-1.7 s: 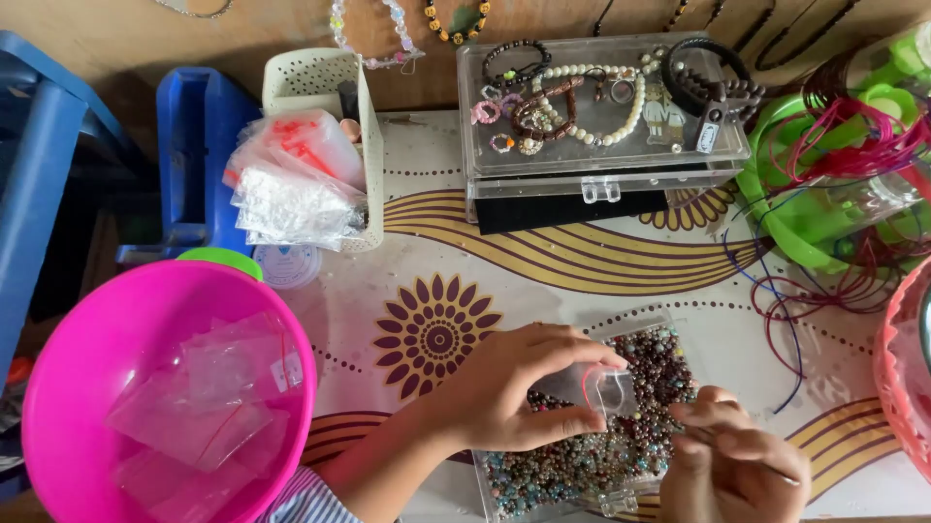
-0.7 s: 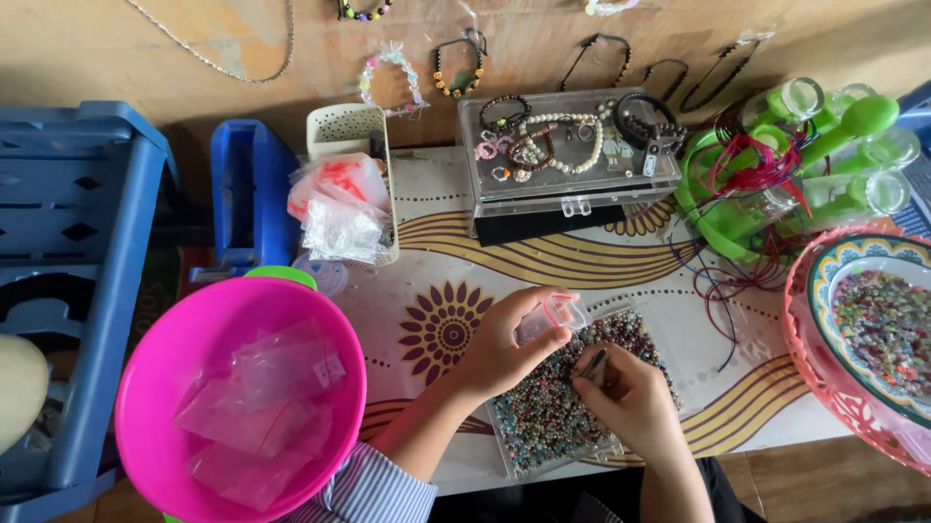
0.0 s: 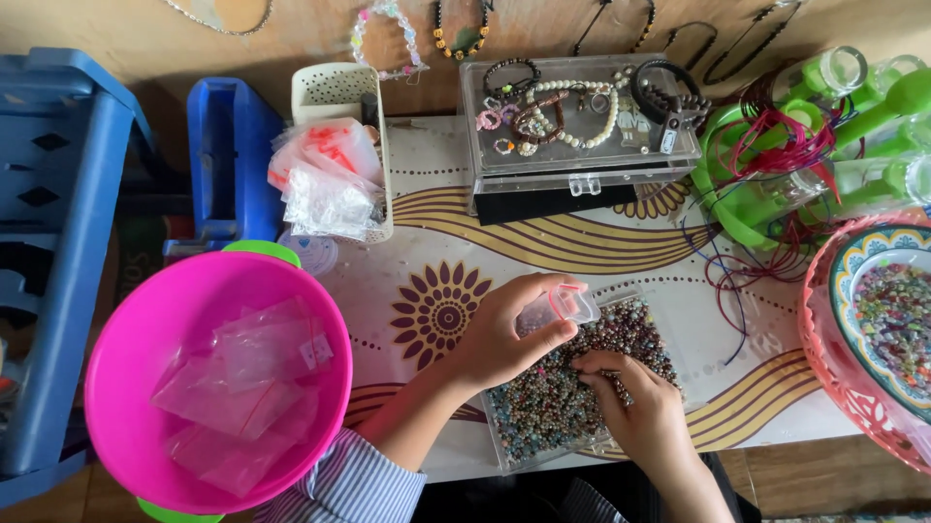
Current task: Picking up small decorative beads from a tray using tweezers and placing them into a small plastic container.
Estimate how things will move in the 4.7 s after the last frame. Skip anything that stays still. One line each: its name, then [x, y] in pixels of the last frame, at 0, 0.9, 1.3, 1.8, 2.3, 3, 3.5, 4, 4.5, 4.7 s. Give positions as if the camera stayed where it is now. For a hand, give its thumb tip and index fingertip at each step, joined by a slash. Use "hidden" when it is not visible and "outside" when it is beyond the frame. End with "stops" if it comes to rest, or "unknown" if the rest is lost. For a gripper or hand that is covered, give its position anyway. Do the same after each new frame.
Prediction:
small clear zip bag with red seal: [559, 309] [558, 309] [558, 306] [566, 331] [566, 321] [567, 322] [570, 328] [569, 323] [570, 326] [572, 333]
metal tweezers: [596, 373] [604, 372] [634, 374] [681, 378] hidden hidden [702, 379] [688, 375] [674, 370] [687, 373]
left hand: [576, 327]/[582, 288] [569, 326]/[580, 290] [568, 322]/[581, 286] [586, 359]/[598, 309] [585, 346]/[592, 301] [585, 344]/[592, 301] [586, 353]/[598, 309] [585, 346]/[591, 302] [585, 349]/[596, 306] [586, 359]/[599, 315]
right hand: [592, 375]/[584, 367] [593, 375]/[595, 371] [581, 371]/[582, 365] [646, 364]/[664, 377] [595, 374]/[599, 370] [585, 372]/[583, 366] [660, 364]/[706, 369] [580, 375]/[585, 363] [648, 358]/[672, 371] [660, 352]/[691, 374]

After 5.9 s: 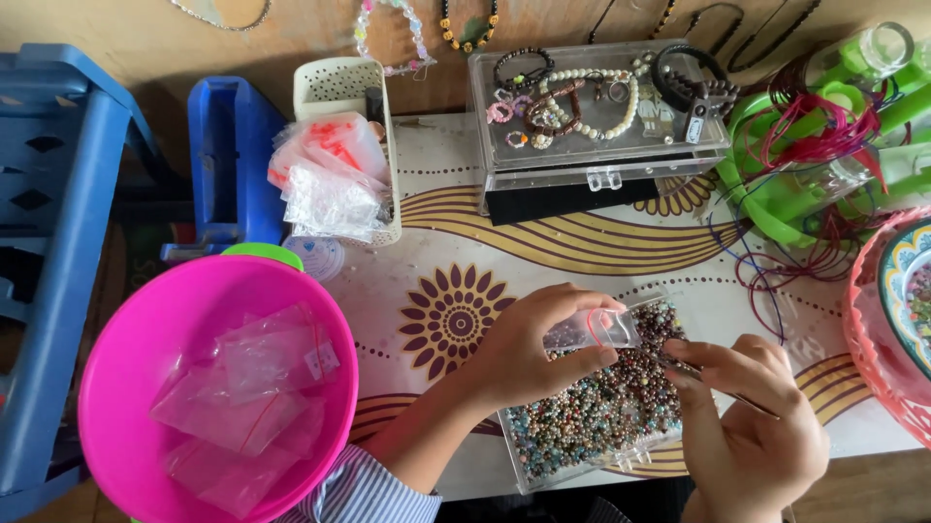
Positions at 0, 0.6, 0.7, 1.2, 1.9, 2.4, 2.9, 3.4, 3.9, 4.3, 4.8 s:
metal tweezers: [701, 375] [700, 374] [699, 374] [698, 373] hidden hidden [673, 371] [643, 374] [671, 381] [697, 387] [736, 397]
right hand: [685, 362]/[712, 378] [610, 374]/[614, 365] [606, 373]/[612, 364] [680, 355]/[701, 377] [610, 374]/[617, 361] [613, 371]/[616, 360] [659, 364]/[663, 363] [629, 380]/[640, 363] [627, 422]/[623, 413] [610, 393]/[618, 388] [696, 379]/[734, 403]

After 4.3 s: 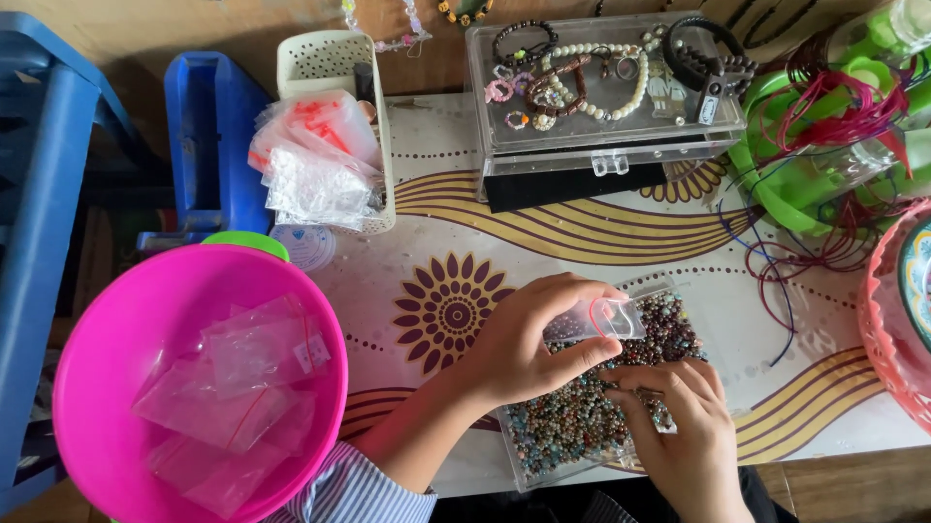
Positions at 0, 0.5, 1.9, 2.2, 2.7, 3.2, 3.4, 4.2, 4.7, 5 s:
small clear zip bag with red seal: [598, 320] [600, 325] [606, 342] [602, 330] [605, 333] stops
metal tweezers: [708, 384] [749, 395] [746, 394] [698, 375] hidden hidden hidden [674, 383] hidden hidden
left hand: [618, 348]/[621, 297] [619, 352]/[627, 304] [622, 374]/[637, 319] [619, 361]/[630, 307] [624, 364]/[633, 311] stops
right hand: [614, 388]/[623, 383] [707, 376]/[748, 402] [716, 372]/[755, 397] [675, 370]/[694, 361] [635, 386]/[632, 387] [625, 392]/[628, 387] [625, 390]/[628, 386] [657, 382]/[668, 365] [626, 380]/[630, 374] [635, 383]/[636, 381]

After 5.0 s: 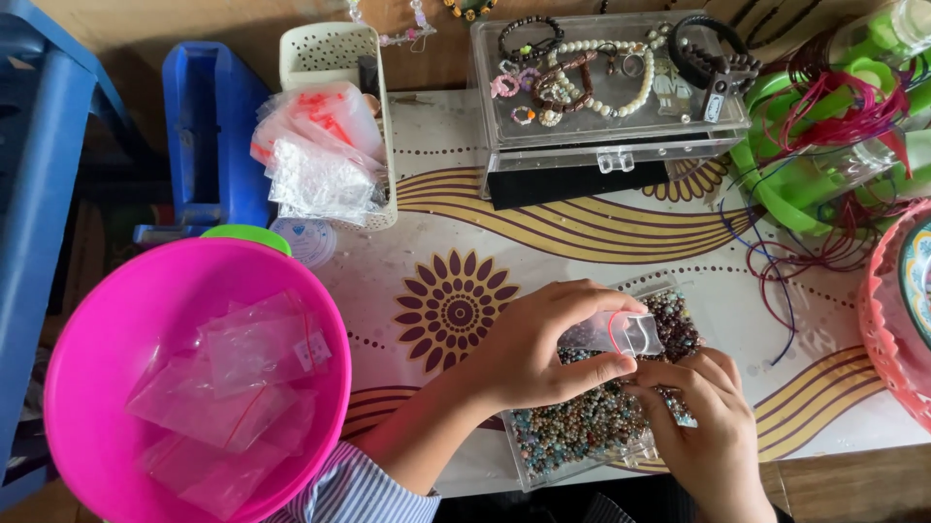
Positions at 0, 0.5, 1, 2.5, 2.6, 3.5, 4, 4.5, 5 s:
small clear zip bag with red seal: [614, 333] [615, 335] [613, 327] [610, 329] [609, 326] [605, 320] [603, 318] [602, 316] [606, 325]
metal tweezers: hidden hidden [754, 393] [732, 392] [758, 395] [668, 381] [702, 361] [733, 375] [769, 391]
left hand: [629, 368]/[639, 311] [632, 369]/[643, 312] [629, 357]/[640, 303] [615, 360]/[642, 298] [621, 358]/[639, 294] [612, 355]/[636, 288] [609, 351]/[634, 286] [602, 348]/[632, 287] [609, 352]/[639, 292]
right hand: [638, 381]/[639, 380] [645, 387]/[644, 385] [720, 371]/[755, 388] [693, 367]/[714, 377] [711, 373]/[764, 393] [653, 374]/[657, 379] [684, 361]/[731, 360] [605, 373]/[620, 374] [724, 353]/[780, 388]

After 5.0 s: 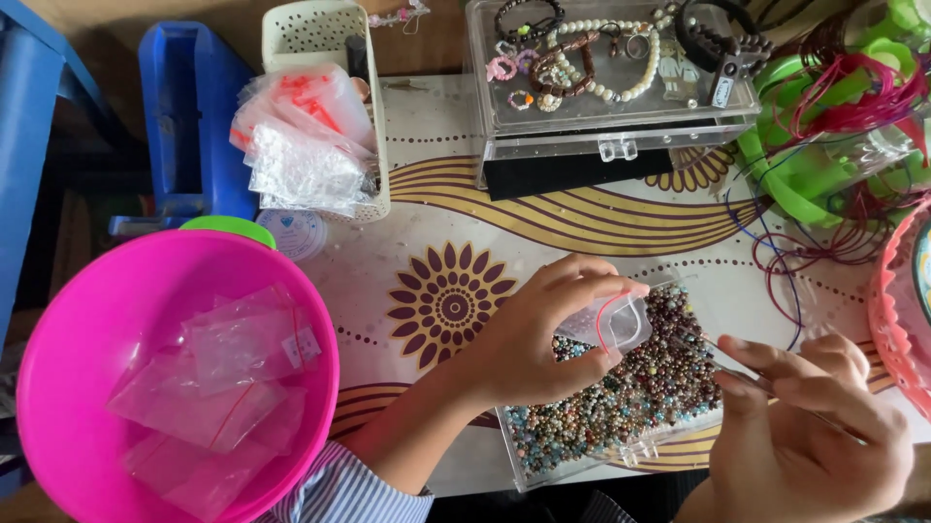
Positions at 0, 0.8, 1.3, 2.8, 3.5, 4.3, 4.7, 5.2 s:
small clear zip bag with red seal: [607, 323] [599, 312] [606, 318] [605, 324] [606, 322] [605, 323] [607, 324] [595, 307]
metal tweezers: [778, 394] [743, 394] [723, 394] [741, 371] hidden hidden [656, 376] [689, 364]
left hand: [610, 352]/[642, 289] [602, 346]/[633, 275] [615, 350]/[643, 283] [602, 354]/[641, 295] [603, 356]/[641, 293] [597, 353]/[639, 293] [600, 358]/[640, 295] [589, 339]/[624, 272]
right hand: [730, 353]/[790, 390] [602, 370]/[611, 372] [691, 373]/[699, 390] [695, 367]/[751, 361] [614, 374]/[621, 366] [610, 377]/[614, 371] [636, 372]/[640, 369] [657, 360]/[676, 348]

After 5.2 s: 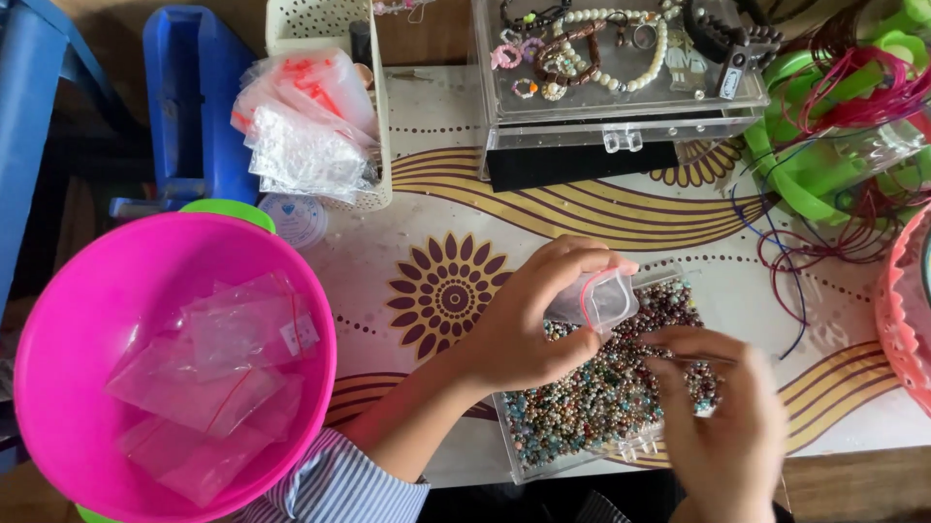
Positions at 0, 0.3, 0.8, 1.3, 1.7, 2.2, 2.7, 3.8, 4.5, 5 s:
small clear zip bag with red seal: [595, 299] [595, 299] [595, 298] [597, 298] [596, 301] [599, 306] [601, 307] [617, 333] [598, 302] [613, 328]
metal tweezers: [689, 359] hidden hidden hidden hidden hidden [687, 405] [752, 407] [739, 404] [730, 403]
left hand: [589, 331]/[625, 265] [592, 327]/[627, 266] [592, 324]/[627, 268] [594, 328]/[630, 269] [591, 328]/[628, 270] [596, 333]/[631, 275] [596, 335]/[634, 279] [617, 362]/[650, 308] [597, 330]/[631, 276] [615, 355]/[650, 305]
right hand: [657, 355]/[676, 343] [591, 389]/[589, 375] [580, 371]/[583, 359] [595, 379]/[592, 374] [601, 374]/[595, 372] [610, 377]/[609, 375] [685, 396]/[688, 408] [710, 381]/[764, 407] [588, 375]/[588, 373] [695, 375]/[740, 408]

